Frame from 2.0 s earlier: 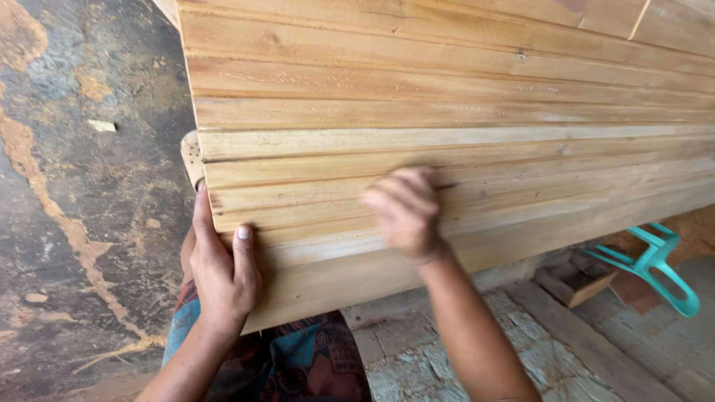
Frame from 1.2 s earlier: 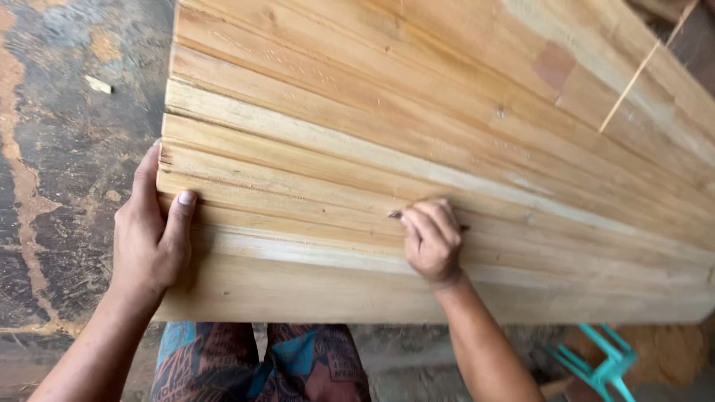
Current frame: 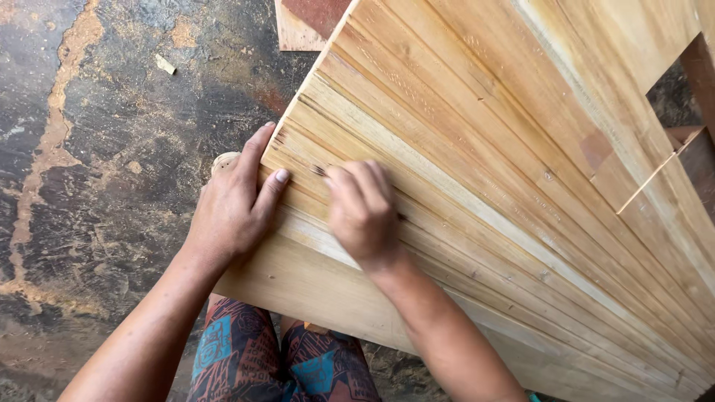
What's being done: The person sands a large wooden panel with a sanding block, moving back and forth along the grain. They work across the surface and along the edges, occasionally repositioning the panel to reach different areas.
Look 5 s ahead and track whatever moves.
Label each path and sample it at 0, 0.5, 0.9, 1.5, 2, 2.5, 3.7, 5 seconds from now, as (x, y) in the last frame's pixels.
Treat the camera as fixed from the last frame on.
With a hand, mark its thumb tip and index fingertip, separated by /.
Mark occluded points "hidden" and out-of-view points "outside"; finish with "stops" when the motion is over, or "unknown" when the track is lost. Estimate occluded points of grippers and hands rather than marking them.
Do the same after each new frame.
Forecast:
thin reddish-brown sanding block: (357, 193) (317, 166) (302, 150) (325, 172) (315, 158) (318, 171) (376, 199) (343, 177)
left hand: (285, 171)/(267, 123) (275, 160)/(276, 133) (270, 150)/(272, 126) (274, 147)/(274, 125) (281, 155)/(281, 134) (273, 148)/(273, 127) (260, 132)/(261, 110) (267, 134)/(268, 116)
right hand: (341, 174)/(337, 176) (305, 157)/(304, 152) (288, 136)/(286, 131) (296, 132)/(290, 124) (299, 144)/(297, 138) (295, 147)/(292, 139) (356, 186)/(356, 188) (324, 161)/(322, 158)

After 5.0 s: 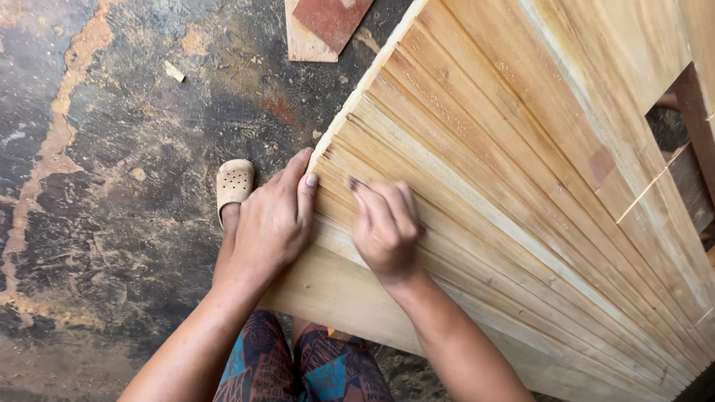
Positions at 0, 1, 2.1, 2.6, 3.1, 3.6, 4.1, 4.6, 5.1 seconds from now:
thin reddish-brown sanding block: (384, 205) (450, 204) (479, 254) (463, 253) (442, 233) (454, 248) (438, 237) (431, 235) (433, 231)
left hand: (308, 168)/(305, 146) (278, 152)/(286, 129) (310, 156)/(312, 133) (311, 151)/(302, 116) (323, 154)/(311, 127) (325, 154)/(315, 130) (329, 155)/(317, 133) (322, 156)/(315, 138) (314, 144)/(318, 141)
right hand: (363, 190)/(363, 188) (436, 200)/(438, 200) (462, 242)/(465, 241) (441, 244)/(444, 243) (420, 225)/(422, 225) (421, 226)/(419, 227) (415, 221)/(412, 223) (407, 219)/(406, 219) (409, 213)/(409, 214)

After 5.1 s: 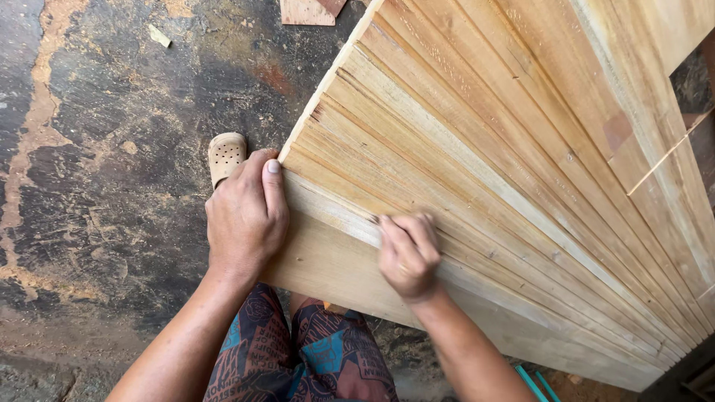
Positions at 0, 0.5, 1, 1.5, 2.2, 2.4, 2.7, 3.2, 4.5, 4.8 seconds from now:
thin reddish-brown sanding block: (406, 236) (355, 211) (309, 190) (313, 188) (329, 196) (330, 194) (306, 184) (304, 172) (490, 201) (445, 191)
left hand: (269, 161)/(276, 158) (253, 157)/(267, 156) (240, 154)/(260, 149) (238, 149)/(260, 145) (232, 148)/(255, 145) (226, 146)/(252, 141) (222, 143)/(247, 139) (224, 147)/(251, 141) (254, 172)/(241, 177) (243, 169)/(230, 177)
right hand: (380, 220)/(379, 222) (332, 199)/(330, 195) (294, 177)/(287, 170) (301, 184)/(291, 175) (302, 193)/(292, 179) (304, 190)/(298, 182) (290, 186)/(281, 176) (289, 176)/(279, 169) (465, 192)/(459, 194) (417, 190)/(411, 193)

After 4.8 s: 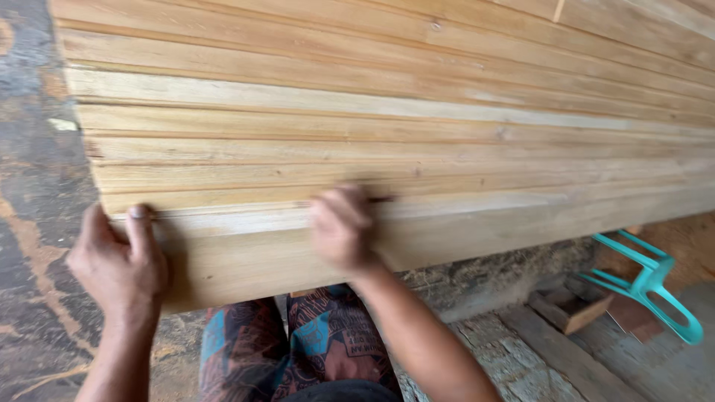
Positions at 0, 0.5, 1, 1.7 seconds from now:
thin reddish-brown sanding block: (352, 201) (432, 232) (465, 240) (389, 229)
left hand: (132, 207)/(127, 218) (219, 257)/(190, 235) (254, 259)/(246, 243) (258, 226)/(248, 197)
right hand: (322, 204)/(316, 208) (395, 225)/(391, 229) (428, 230)/(427, 233) (360, 221)/(360, 222)

